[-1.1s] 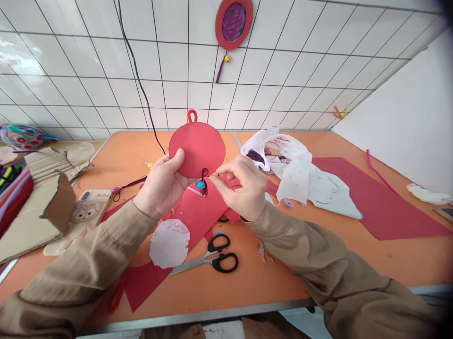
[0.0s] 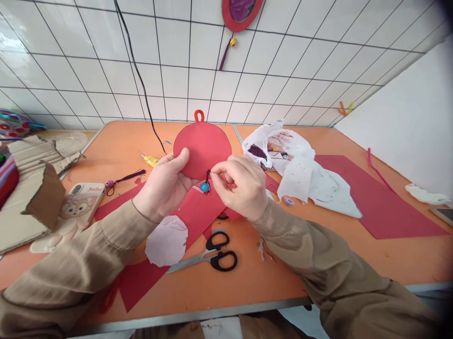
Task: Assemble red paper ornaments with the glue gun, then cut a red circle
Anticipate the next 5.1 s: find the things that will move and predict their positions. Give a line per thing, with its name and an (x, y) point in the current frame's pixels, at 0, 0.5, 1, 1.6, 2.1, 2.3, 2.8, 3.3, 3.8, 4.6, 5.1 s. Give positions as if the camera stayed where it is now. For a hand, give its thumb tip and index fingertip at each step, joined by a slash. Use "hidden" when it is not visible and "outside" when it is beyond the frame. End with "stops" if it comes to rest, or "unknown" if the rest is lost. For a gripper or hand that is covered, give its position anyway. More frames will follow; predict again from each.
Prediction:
red paper circle ornament with loop, blue bell and tassel: (202, 149) (204, 150) (202, 150) (195, 144) (203, 147) (203, 148) (201, 149) (203, 149) (215, 146) (207, 148) (212, 147)
left hand: (188, 147)/(206, 145) (198, 149)/(212, 149) (194, 154)/(206, 150) (187, 146)/(198, 139) (198, 150)/(205, 149) (197, 151)/(205, 151) (198, 149)/(202, 145) (203, 165)/(201, 146) (217, 177)/(213, 166) (215, 171)/(216, 168) (215, 171)/(214, 174)
right hand: (218, 169)/(216, 180) (216, 172)/(219, 166) (213, 170)/(219, 176) (211, 172)/(212, 177) (214, 167)/(216, 178) (214, 168)/(218, 171) (206, 168)/(221, 130) (204, 170)/(217, 138) (211, 166)/(225, 145) (208, 168)/(218, 148) (211, 168)/(222, 153)

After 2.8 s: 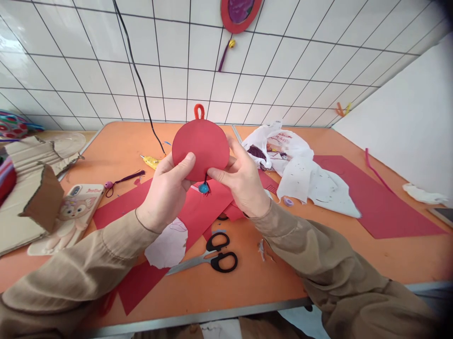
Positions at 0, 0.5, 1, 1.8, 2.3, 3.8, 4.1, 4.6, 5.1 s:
red paper circle ornament with loop, blue bell and tassel: (201, 150) (203, 149) (215, 147) (207, 149) (212, 148) (209, 147) (200, 151) (198, 154) (199, 161)
left hand: (198, 149)/(202, 146) (203, 166)/(201, 147) (217, 178)/(213, 167) (215, 172)/(216, 168) (215, 171)/(214, 175) (209, 162)/(209, 171) (203, 155)/(201, 165) (206, 159)/(205, 173) (213, 174)/(216, 161)
right hand: (206, 169)/(220, 131) (204, 170)/(217, 139) (211, 166)/(225, 145) (209, 168)/(218, 149) (211, 169)/(222, 153) (216, 159)/(214, 159) (218, 164)/(225, 145) (214, 166)/(210, 172) (215, 161)/(213, 168)

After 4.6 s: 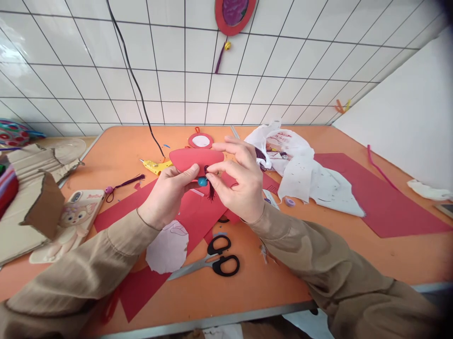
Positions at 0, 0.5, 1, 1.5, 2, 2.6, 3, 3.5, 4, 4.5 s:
red paper circle ornament with loop, blue bell and tassel: (196, 158) (197, 165) (196, 166) (195, 157) (195, 153) (190, 147) (189, 146) (189, 149) (192, 151) (198, 155)
left hand: (204, 162)/(203, 176) (212, 177)/(214, 164) (209, 174)/(212, 168) (198, 160)/(203, 170) (200, 164)/(207, 159) (190, 153)/(190, 150) (193, 153)/(191, 154) (193, 153)/(191, 154) (196, 156)/(196, 154) (197, 160)/(205, 160)
right hand: (212, 170)/(208, 175) (213, 165)/(212, 172) (216, 167)/(212, 169) (209, 175)/(218, 180) (198, 179)/(203, 178) (199, 181)/(198, 179) (199, 180)/(198, 180) (204, 174)/(210, 174) (206, 171)/(205, 177) (204, 169)/(207, 176)

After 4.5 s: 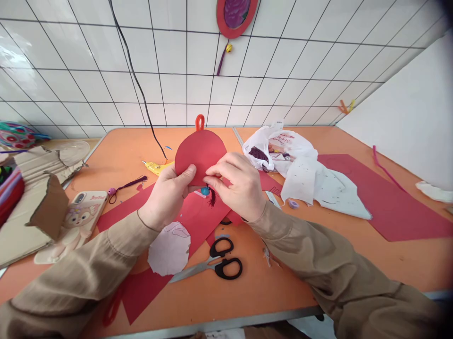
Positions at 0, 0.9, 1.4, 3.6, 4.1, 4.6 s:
red paper circle ornament with loop, blue bell and tassel: (200, 156) (198, 155) (201, 156) (166, 131) (127, 98) (158, 129)
yellow glue gun: (157, 169) (157, 169) (157, 169) hidden (204, 119) (264, 106)
left hand: (199, 162)/(207, 162) (198, 160)/(204, 161) (197, 161)/(202, 168) (178, 141)/(177, 136) (145, 119)/(141, 111) (171, 136)/(170, 132)
right hand: (206, 170)/(209, 178) (209, 173)/(209, 181) (203, 175)/(227, 128) unknown

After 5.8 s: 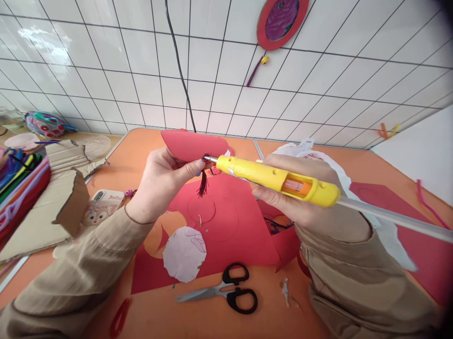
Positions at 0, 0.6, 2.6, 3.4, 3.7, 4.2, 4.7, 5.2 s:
red paper circle ornament with loop, blue bell and tassel: (193, 145) (194, 145) (200, 145) (220, 153) (218, 156) (215, 159) (214, 153) (212, 155)
yellow glue gun: (273, 178) (275, 177) (195, 186) stops
left hand: (215, 160)/(209, 152) (213, 161)/(211, 156) (211, 158)/(211, 151) (224, 177)/(225, 169) (220, 176)/(221, 175) (217, 175)/(219, 178) (214, 167)/(217, 172) (220, 176)/(224, 175)
right hand: (247, 188)/(257, 188) (249, 187)/(261, 191) (207, 170)/(200, 168) (219, 170)/(221, 173) (220, 170)/(219, 175) (215, 177)/(222, 181) (230, 162)/(221, 175) (225, 162)/(220, 180)

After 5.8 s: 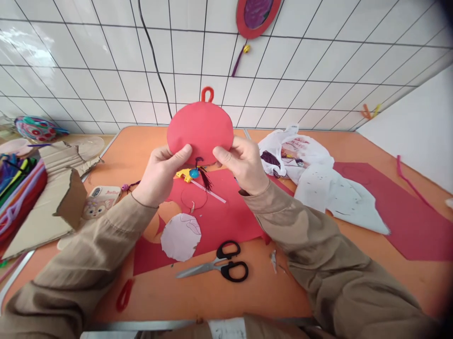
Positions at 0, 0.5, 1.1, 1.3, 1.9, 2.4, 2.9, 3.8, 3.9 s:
red paper circle ornament with loop, blue bell and tassel: (200, 134) (173, 117) (163, 103) (171, 103) (203, 134) (201, 144) (217, 159) (223, 201) (221, 199)
white paper circle: (180, 237) (180, 237) (180, 237) (180, 237) (180, 237) (187, 237) (245, 227) (242, 187) (241, 189)
left hand: (195, 145)/(199, 152) (172, 130)/(177, 132) (159, 123)/(161, 117) (165, 126)/(161, 103) (195, 144)/(201, 147) (196, 148)/(200, 154) (211, 164)/(213, 164) (214, 174)/(229, 176) (210, 174)/(228, 171)
right hand: (210, 146)/(212, 153) (231, 192)/(225, 192) (274, 193)/(261, 190) (282, 192)/(272, 192) (199, 227)/(206, 227) (198, 228)/(205, 231) (240, 213)/(232, 212) (248, 165)/(249, 161) (246, 167)/(247, 161)

